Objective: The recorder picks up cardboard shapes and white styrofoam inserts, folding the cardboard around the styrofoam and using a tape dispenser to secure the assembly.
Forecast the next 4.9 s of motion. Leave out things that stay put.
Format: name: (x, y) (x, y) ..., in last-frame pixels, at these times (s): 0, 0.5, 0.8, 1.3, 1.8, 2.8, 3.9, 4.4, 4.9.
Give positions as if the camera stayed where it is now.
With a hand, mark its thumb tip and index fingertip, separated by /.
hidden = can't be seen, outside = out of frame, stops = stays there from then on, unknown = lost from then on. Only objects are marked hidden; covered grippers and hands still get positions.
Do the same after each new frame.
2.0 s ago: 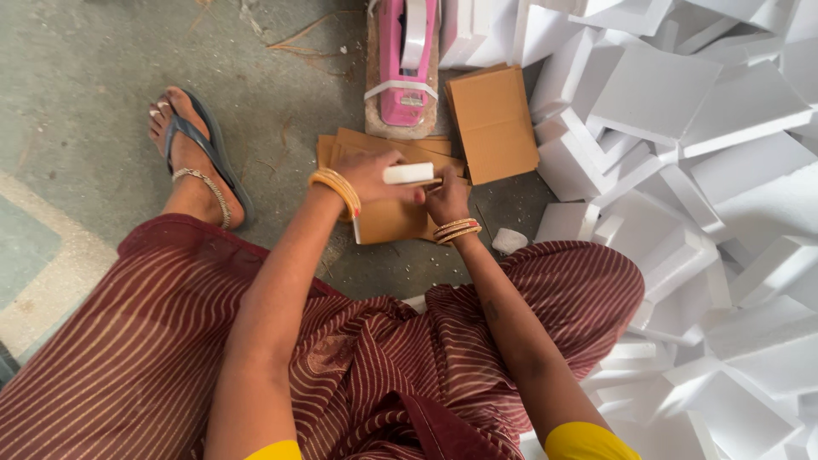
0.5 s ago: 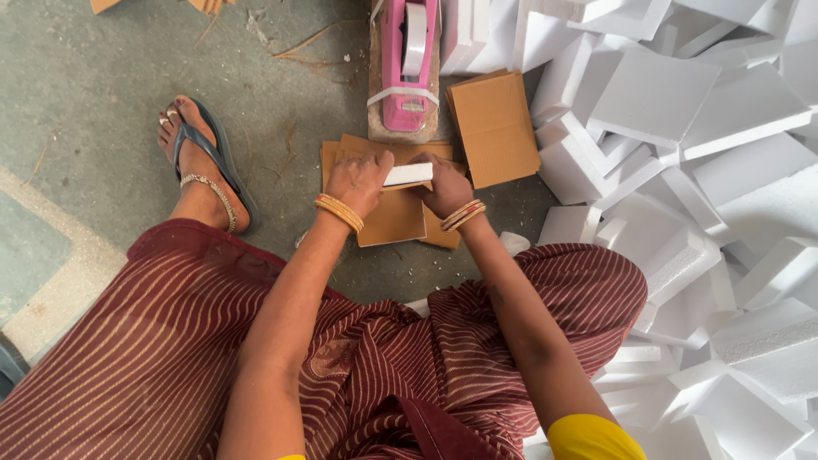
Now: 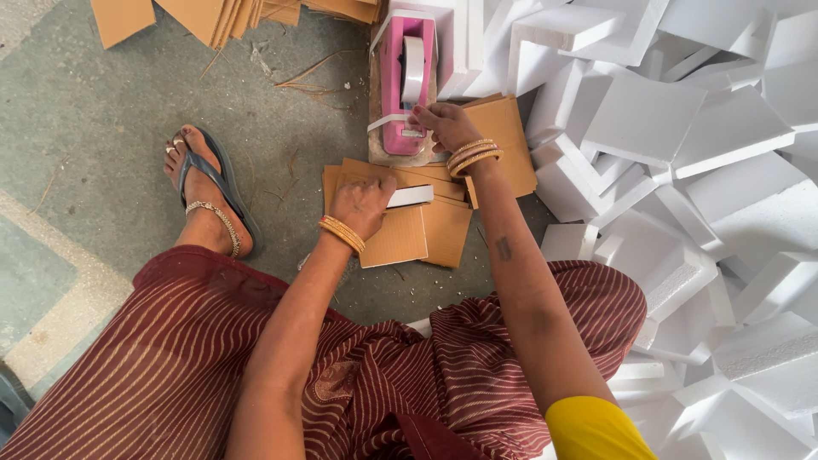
white foam corner with cardboard covering: (399, 217) (404, 205) (403, 208) (404, 205) (406, 204) (403, 215) (369, 199) (380, 209) (398, 205)
left hand: (377, 205)/(385, 182) (383, 198)/(392, 172) (384, 194)/(389, 174) (387, 196)/(389, 179) (401, 207)/(383, 182) (398, 200)/(387, 183) (359, 202)/(334, 203) (416, 266)/(401, 274) (393, 201)/(386, 166)
right hand: (416, 107)/(414, 121) (408, 226)/(410, 225) (405, 212)/(406, 212) (402, 206)/(434, 173) (399, 204)/(420, 185) (403, 163)/(426, 118) (405, 211)/(415, 188) (411, 199)/(402, 167) (416, 199)/(408, 175)

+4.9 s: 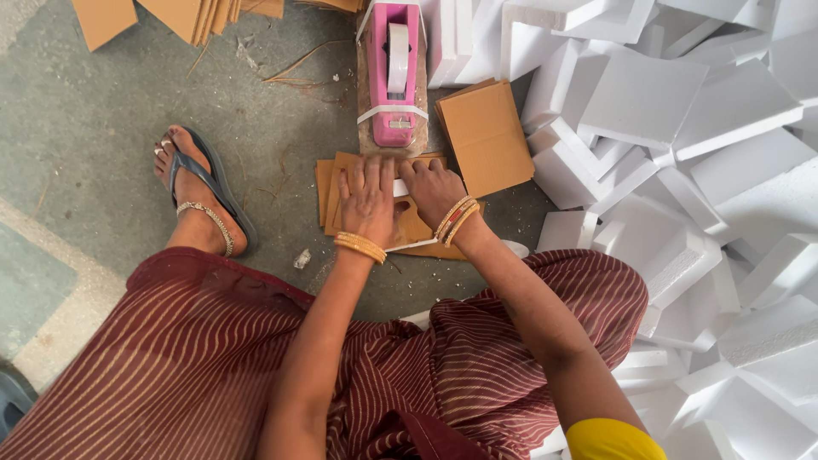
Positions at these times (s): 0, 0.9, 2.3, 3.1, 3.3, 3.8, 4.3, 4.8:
white foam corner with cardboard covering: (401, 204) (410, 196) (409, 216) (409, 223) (410, 224) (409, 224) (398, 210) (405, 194)
left hand: (397, 201)/(387, 166) (395, 186)/(389, 166) (387, 207)/(388, 191) (387, 215)/(391, 197) (386, 217)/(389, 199) (383, 220)/(384, 202) (381, 227)/(348, 207) (392, 203)/(384, 169)
right hand: (420, 197)/(410, 173) (416, 213)/(418, 209) (438, 162)/(436, 129) (402, 182)/(414, 130) (406, 193)/(420, 130) (413, 174)/(430, 143) (421, 222)/(432, 189) (413, 210)/(410, 176)

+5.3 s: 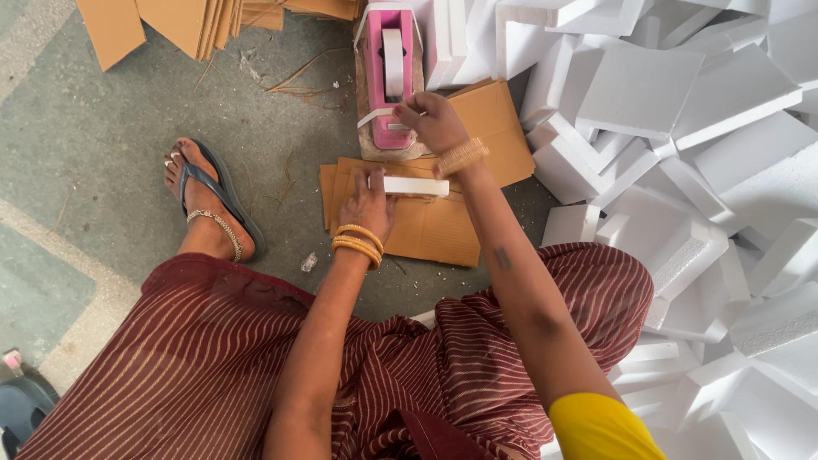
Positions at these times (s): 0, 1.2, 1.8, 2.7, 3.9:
white foam corner with cardboard covering: (409, 188) (409, 201) (406, 202) (413, 221) (443, 216)
left hand: (394, 199)/(380, 170) (389, 212)/(384, 186) (396, 213)/(388, 188) (400, 235)/(402, 211) (416, 233)/(432, 218)
right hand: (396, 106)/(401, 116) (444, 185)/(443, 160) (400, 153)/(415, 109) (416, 199)/(437, 157) (447, 184)/(445, 188)

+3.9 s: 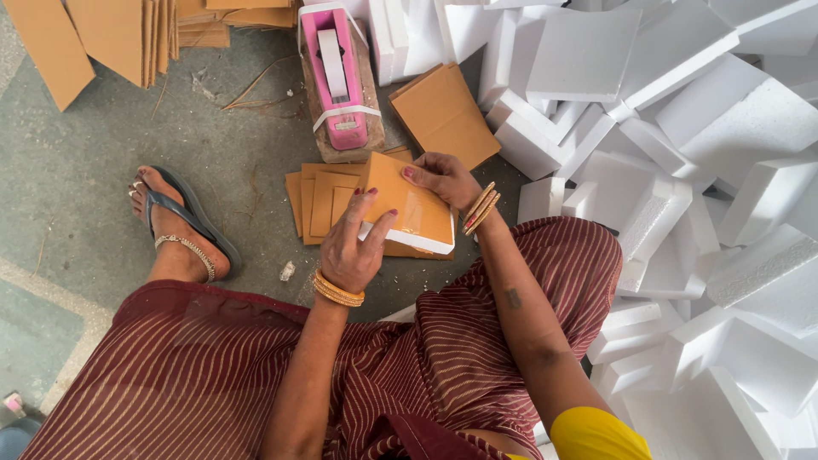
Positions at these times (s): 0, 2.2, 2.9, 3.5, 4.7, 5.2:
white foam corner with cardboard covering: (406, 204) outside hidden hidden hidden hidden
white L-shaped foam insert: (757, 272) (757, 272) outside outside (409, 257) (396, 261)
left hand: (379, 225)/(390, 208) (347, 227)/(329, 209) (346, 233)/(317, 207) (350, 229)/(319, 207) (380, 239)/(351, 213) (370, 218)/(357, 212)
right hand: (408, 171)/(409, 176) outside (754, 250)/(801, 208) (721, 206)/outside (432, 246)/(437, 215) (417, 237)/(424, 209)

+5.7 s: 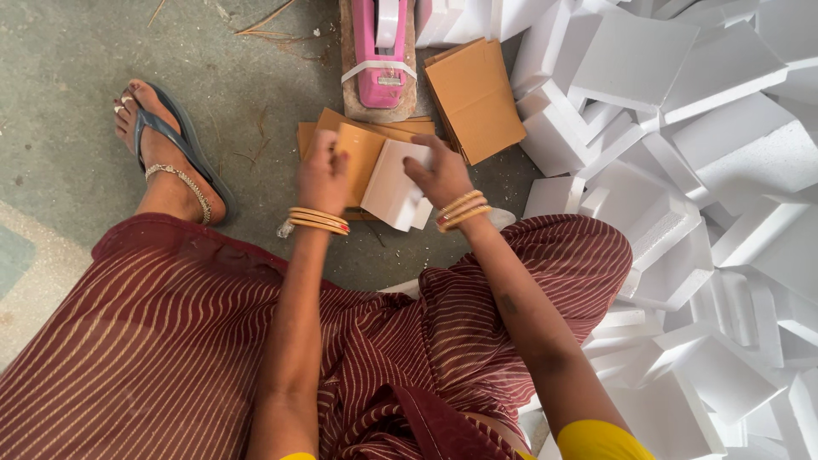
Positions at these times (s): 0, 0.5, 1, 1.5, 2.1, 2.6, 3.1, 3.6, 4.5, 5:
white L-shaped foam insert: (400, 184) (406, 185) (386, 135) (382, 149) (372, 166) (385, 167) (365, 173) (368, 132) (381, 141) (385, 146)
long brown cardboard sheet: (358, 161) (357, 145) (356, 128) (356, 148) hidden hidden hidden hidden hidden hidden
small creased brown cardboard sheet: (476, 101) (476, 101) (476, 101) (476, 101) (476, 101) (467, 91) (411, 142) (373, 190) stops
left hand: (346, 152)/(338, 142) (387, 186)/(369, 143) (346, 175)/(318, 155) (348, 187)/(324, 167) (350, 156)/(336, 132) (360, 157)/(353, 134) (359, 152)/(353, 131) (375, 149)/(356, 127) (360, 165)/(357, 134) (363, 166)/(360, 140)
right hand: (406, 163)/(415, 140) (391, 138)/(394, 132) (399, 167)/(419, 124) (396, 177)/(413, 149) (376, 171)/(393, 167) (445, 132)/(497, 77) (386, 194)/(437, 134) (370, 186)/(383, 161) (379, 167)/(394, 119) (382, 162)/(388, 127)

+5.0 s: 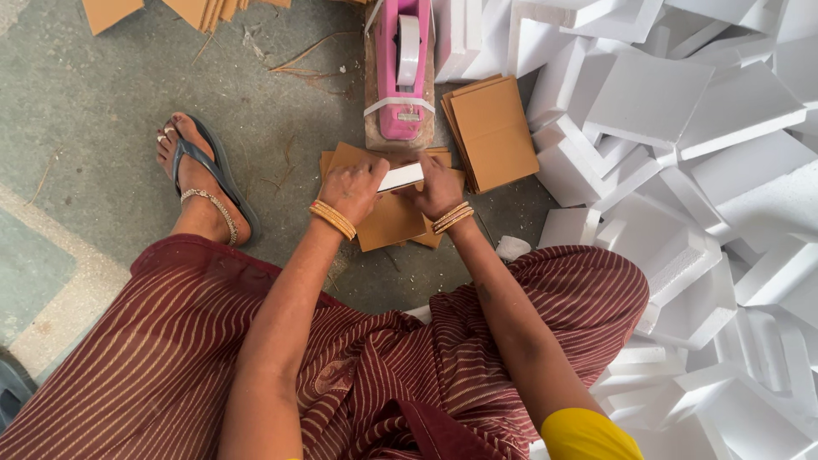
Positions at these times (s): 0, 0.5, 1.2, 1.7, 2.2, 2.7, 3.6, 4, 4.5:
white L-shaped foam insert: (400, 178) (405, 175) (408, 173) (412, 168) (413, 167) (410, 183) (411, 194) (420, 213) (371, 167)
small creased brown cardboard sheet: (390, 220) (395, 213) (397, 211) (390, 216) (396, 214) (403, 216) (407, 217) (411, 233) (394, 206)
left hand: (379, 194)/(376, 169) (375, 179)/(378, 159) (377, 180)/(378, 165) (377, 176)/(383, 160) (383, 181)/(384, 163) (380, 190)/(383, 175) (389, 199)/(391, 182) (395, 210)/(399, 191) (360, 196)/(337, 178)
right hand: (397, 191)/(404, 158) (400, 188)/(412, 165) (424, 91)/(418, 97) (404, 210)/(405, 211) (404, 186)/(437, 177) (436, 186)/(440, 149) (404, 168)/(425, 118) (410, 185)/(446, 138) (419, 175)/(430, 160)

